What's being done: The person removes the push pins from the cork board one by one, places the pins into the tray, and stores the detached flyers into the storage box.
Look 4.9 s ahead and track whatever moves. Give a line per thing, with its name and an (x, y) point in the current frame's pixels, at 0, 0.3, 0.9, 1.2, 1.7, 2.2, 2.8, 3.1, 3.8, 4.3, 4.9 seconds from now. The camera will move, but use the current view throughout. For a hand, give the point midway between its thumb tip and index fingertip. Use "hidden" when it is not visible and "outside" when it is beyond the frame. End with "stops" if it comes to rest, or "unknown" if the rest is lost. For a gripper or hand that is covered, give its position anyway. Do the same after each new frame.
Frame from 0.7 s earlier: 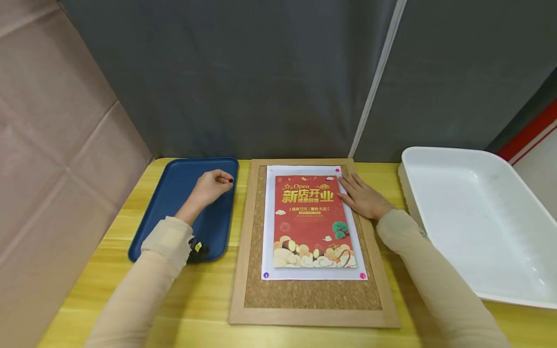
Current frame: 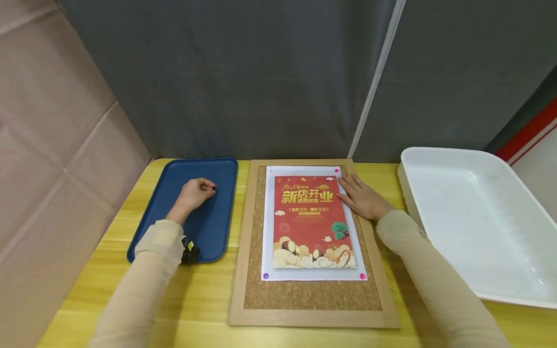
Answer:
left hand: (212, 190) (210, 191) (214, 192) (214, 188) (247, 195) (271, 236) (269, 260) (267, 270) (266, 280) stops

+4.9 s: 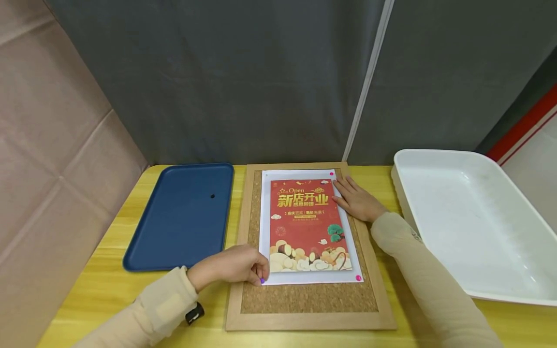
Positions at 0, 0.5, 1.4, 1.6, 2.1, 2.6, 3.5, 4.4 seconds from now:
purple push pin: (262, 280) (262, 281) (262, 282) (263, 281) (263, 282) (264, 290) (226, 212) (207, 206)
left hand: (262, 287) (263, 290) (263, 290) (263, 290) (263, 291) (264, 295) (227, 216) (206, 208)

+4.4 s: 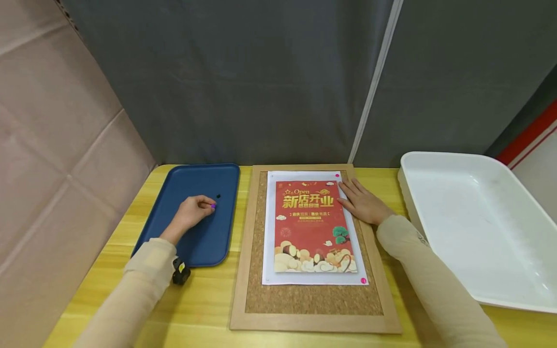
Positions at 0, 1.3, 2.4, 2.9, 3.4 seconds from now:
left hand: (212, 208) (212, 206) (246, 185) (266, 189) (274, 192)

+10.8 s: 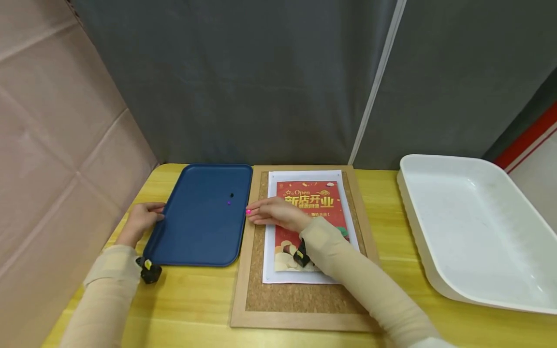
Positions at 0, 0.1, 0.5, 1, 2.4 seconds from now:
pink push pin: (248, 211) (244, 214) (232, 223) stops
right hand: (249, 210) (245, 212) (231, 221) (228, 224) (253, 209)

